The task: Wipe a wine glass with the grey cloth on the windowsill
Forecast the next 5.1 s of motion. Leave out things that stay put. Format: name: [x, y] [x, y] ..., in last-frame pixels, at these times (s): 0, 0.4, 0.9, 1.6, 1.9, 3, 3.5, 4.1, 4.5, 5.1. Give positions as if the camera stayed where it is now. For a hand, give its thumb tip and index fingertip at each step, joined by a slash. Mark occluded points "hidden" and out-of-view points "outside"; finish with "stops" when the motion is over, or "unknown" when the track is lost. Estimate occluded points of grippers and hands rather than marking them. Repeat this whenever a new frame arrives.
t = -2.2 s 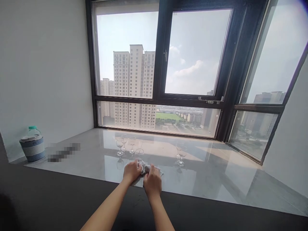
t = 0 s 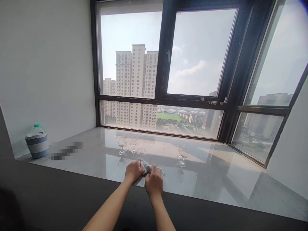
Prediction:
grey cloth: [148, 169] [149, 169] [148, 169] [148, 169] [148, 169] [149, 168] [148, 169] [149, 152] [144, 149] [141, 152]
clear wine glass: [141, 157] [141, 156] [141, 157] [141, 157] [141, 156] [141, 156] [141, 157] [145, 156] [142, 159] [143, 163]
left hand: [141, 164]/[139, 165] [141, 164]/[139, 164] [141, 164]/[140, 163] [141, 164]/[140, 163] [141, 164]/[140, 164] [142, 164]/[140, 163] [141, 164]/[139, 164] [145, 168]/[144, 168] stops
right hand: [152, 173]/[152, 165] [152, 174]/[152, 165] [152, 174]/[152, 165] [152, 173]/[152, 165] [152, 174]/[152, 165] [152, 174]/[152, 165] [152, 174]/[152, 165] [154, 153]/[154, 146] [141, 150]/[143, 140] [138, 151]/[142, 144]

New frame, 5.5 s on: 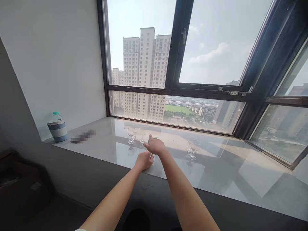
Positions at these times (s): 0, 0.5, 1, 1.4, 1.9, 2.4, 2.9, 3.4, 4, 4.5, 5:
clear wine glass: [152, 152] [151, 153] [152, 152] [151, 152] [151, 152] [151, 151] [151, 151] [150, 152] [150, 151] [150, 151] [149, 145]
left hand: [152, 156]/[152, 156] [152, 156]/[151, 157] [152, 157]/[151, 155] [152, 157]/[150, 156] [151, 157]/[150, 156] [152, 157]/[150, 157] [151, 157]/[150, 156] [151, 157]/[149, 156] [151, 157]/[149, 157] [151, 157]/[149, 157] [145, 151]/[147, 151]
right hand: [144, 143]/[150, 135] [144, 144]/[150, 135] [145, 144]/[150, 134] [146, 145]/[150, 135] [146, 144]/[150, 135] [146, 144]/[150, 136] [147, 144]/[150, 137] [147, 144]/[149, 138] [148, 143]/[149, 139] [147, 143]/[149, 142] [151, 144]/[152, 141]

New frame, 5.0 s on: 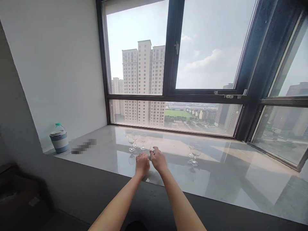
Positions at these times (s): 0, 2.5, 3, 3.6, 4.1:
grey cloth: [152, 151] [150, 167] [153, 167] stops
clear wine glass: [150, 152] [153, 145] [195, 157] [199, 161] [197, 158]
left hand: [146, 158]/[148, 158] [152, 163]/[147, 150] [151, 161]/[150, 155] stops
right hand: [151, 150]/[153, 148] [150, 146]/[160, 138] [189, 156]/[202, 152] [195, 164]/[206, 158] [196, 164]/[201, 158]

